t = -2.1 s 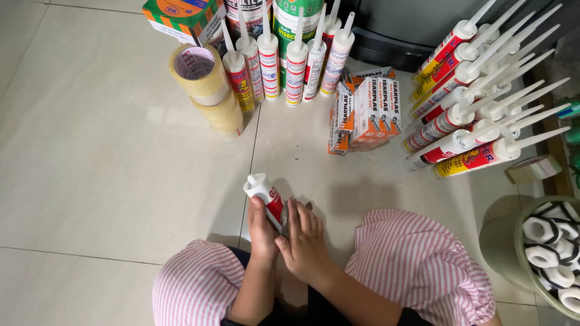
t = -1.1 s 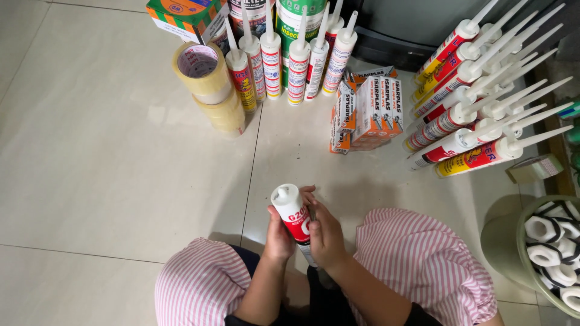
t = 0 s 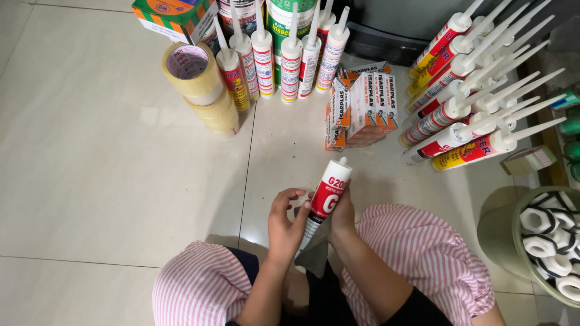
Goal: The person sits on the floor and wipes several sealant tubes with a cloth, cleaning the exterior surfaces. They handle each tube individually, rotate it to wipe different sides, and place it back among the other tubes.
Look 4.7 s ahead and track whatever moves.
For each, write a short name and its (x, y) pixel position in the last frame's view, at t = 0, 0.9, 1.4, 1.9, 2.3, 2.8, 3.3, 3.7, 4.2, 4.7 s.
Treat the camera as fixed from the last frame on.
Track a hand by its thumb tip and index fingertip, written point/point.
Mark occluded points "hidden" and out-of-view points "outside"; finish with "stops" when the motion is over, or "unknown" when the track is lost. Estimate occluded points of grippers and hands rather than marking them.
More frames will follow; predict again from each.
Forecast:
red and white G2000 sealant tube: (325, 201) (342, 196) (341, 200) (334, 200) (337, 203) (338, 203) (338, 204) (338, 205) (350, 194) (313, 189)
grey cloth: (315, 249) (331, 235) (334, 236) (333, 235) (335, 237) (338, 237) (339, 237) (339, 236) (345, 224) (341, 222)
left hand: (309, 202)/(303, 194) (328, 217)/(324, 196) (331, 213)/(328, 194) (315, 204)/(325, 195) (280, 202)/(328, 201) (305, 214)/(328, 200) (302, 211)/(313, 231) (276, 198)/(320, 225) (345, 227)/(331, 189) (300, 193)/(310, 198)
right hand: (349, 181)/(323, 186) (366, 180)/(339, 185) (367, 179)/(340, 183) (366, 178)/(340, 181) (367, 176)/(342, 179) (368, 177)/(344, 180) (369, 177)/(345, 180) (369, 175)/(346, 178) (373, 176)/(351, 178) (376, 171)/(351, 176)

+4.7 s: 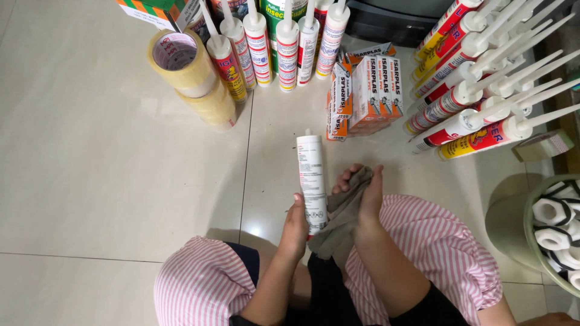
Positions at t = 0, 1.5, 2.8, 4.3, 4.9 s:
red and white G2000 sealant tube: (313, 184) (362, 181) (475, 146) (462, 150) (462, 150)
grey cloth: (343, 217) (363, 231) (422, 175) (285, 184) (292, 178)
left hand: (299, 190)/(310, 193) (340, 210)/(348, 187) (322, 200)/(327, 192) (300, 209)/(286, 165) (300, 187)/(294, 161)
right hand: (379, 164)/(352, 170) (346, 189)/(362, 173) (460, 145)/(487, 164) (298, 196)/(280, 182) (290, 154)/(280, 147)

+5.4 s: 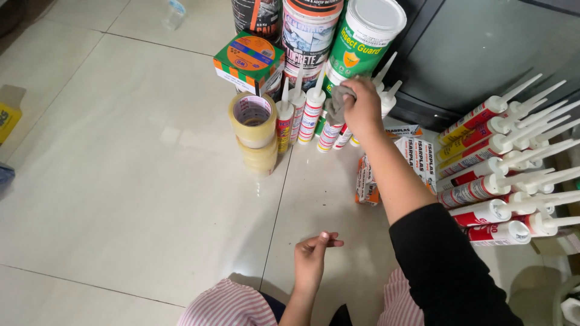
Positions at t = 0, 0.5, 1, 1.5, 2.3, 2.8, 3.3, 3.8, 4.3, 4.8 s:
grey cloth: (338, 104) (342, 190) (403, 222) (374, 236) (389, 238) (408, 261) (391, 254) (371, 237) (337, 263) (387, 243)
red and yellow sealant tube with nozzle: (330, 129) (322, 194) (344, 232) (340, 248) (348, 269) (343, 256) (321, 246) (326, 251) (323, 243) (342, 250)
left hand: (326, 231)/(338, 243) (329, 241)/(295, 217) (337, 266)/(332, 243) (338, 272)/(329, 246) (362, 292)/(358, 283) (351, 279)/(349, 266) (320, 256)/(316, 238) (326, 258)/(329, 243) (351, 262)/(337, 246) (362, 277)/(353, 249)
right hand: (349, 94)/(342, 83) (359, 174)/(346, 165) (410, 240)/(406, 228) (379, 263)/(368, 258) (384, 286)/(409, 259) (387, 262)/(419, 271) (382, 252)/(395, 264) (362, 257)/(364, 240) (342, 280)/(336, 272) (401, 261)/(393, 228)

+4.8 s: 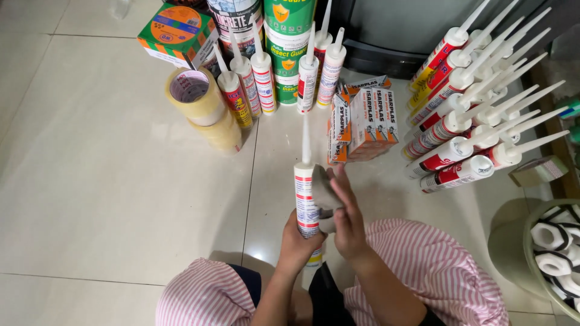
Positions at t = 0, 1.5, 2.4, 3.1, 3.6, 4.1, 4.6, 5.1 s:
grey cloth: (326, 197) (317, 194) (314, 208) (335, 216) (307, 211) (301, 293) (294, 273) (295, 247)
red and yellow sealant tube with nozzle: (308, 213) (325, 231) (323, 241) (344, 232) (324, 213) (309, 272) (287, 250) (256, 239)
left hand: (322, 235)/(314, 210) (327, 256)/(325, 242) (330, 262)/(324, 251) (349, 283)/(352, 264) (321, 247)/(308, 229) (288, 260)/(316, 231) (271, 225)/(270, 226) (222, 217)/(220, 219)
right hand: (340, 212)/(332, 182) (332, 196)/(335, 169) (321, 214)/(319, 177) (355, 202)/(336, 182) (310, 207)/(321, 193) (312, 273)/(279, 254) (287, 271)/(280, 253) (296, 266)/(290, 233)

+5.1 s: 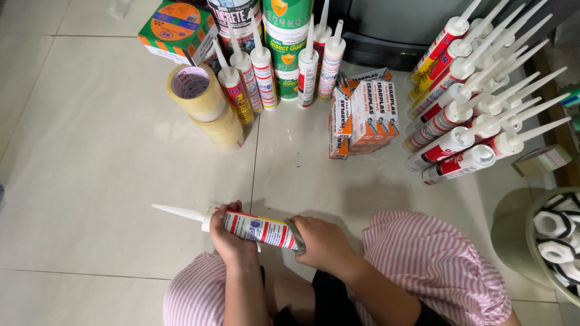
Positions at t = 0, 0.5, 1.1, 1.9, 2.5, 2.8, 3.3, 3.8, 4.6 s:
grey cloth: (296, 236) (316, 292) (308, 308) (326, 221) (341, 227) (397, 207) (449, 202) (443, 210) (211, 41)
red and yellow sealant tube with nozzle: (258, 229) (261, 248) (260, 254) (268, 220) (328, 226) (419, 180) (487, 178) (477, 185) (478, 189)
left hand: (225, 208)/(223, 210) (225, 249)/(230, 232) (207, 238)/(217, 228) (239, 228)/(228, 215) (355, 258)/(330, 206) (344, 229)/(333, 193) (349, 223)/(344, 198) (351, 225)/(346, 202) (280, 192)/(262, 172)
right hand: (298, 255)/(292, 223) (319, 288)/(298, 277) (318, 306)/(297, 277) (329, 209)/(331, 201) (328, 231)/(324, 204) (405, 196)/(422, 178) (469, 186)/(479, 186) (461, 192)/(489, 195) (213, 49)/(197, 20)

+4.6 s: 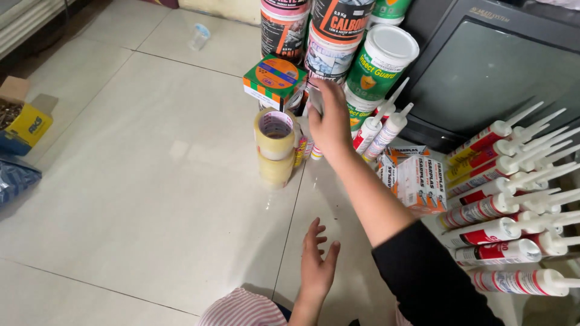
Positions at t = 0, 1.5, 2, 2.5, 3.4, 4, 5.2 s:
grey cloth: (315, 100) (410, 279) (400, 293) (391, 266) (406, 272) (369, 260) (391, 279)
red and yellow sealant tube with nozzle: (300, 149) (340, 285) outside (349, 320) (331, 277) (331, 291) (344, 298)
left hand: (336, 244)/(318, 220) (374, 311)/(369, 299) outside outside (374, 282)/(354, 273) (351, 268)/(344, 245) (369, 273)/(377, 267)
right hand: (313, 106)/(312, 82) (451, 293)/(389, 258) (439, 257)/(369, 267) (430, 246)/(370, 247) (413, 256)/(400, 254) (364, 268)/(370, 238) (385, 281)/(392, 255)

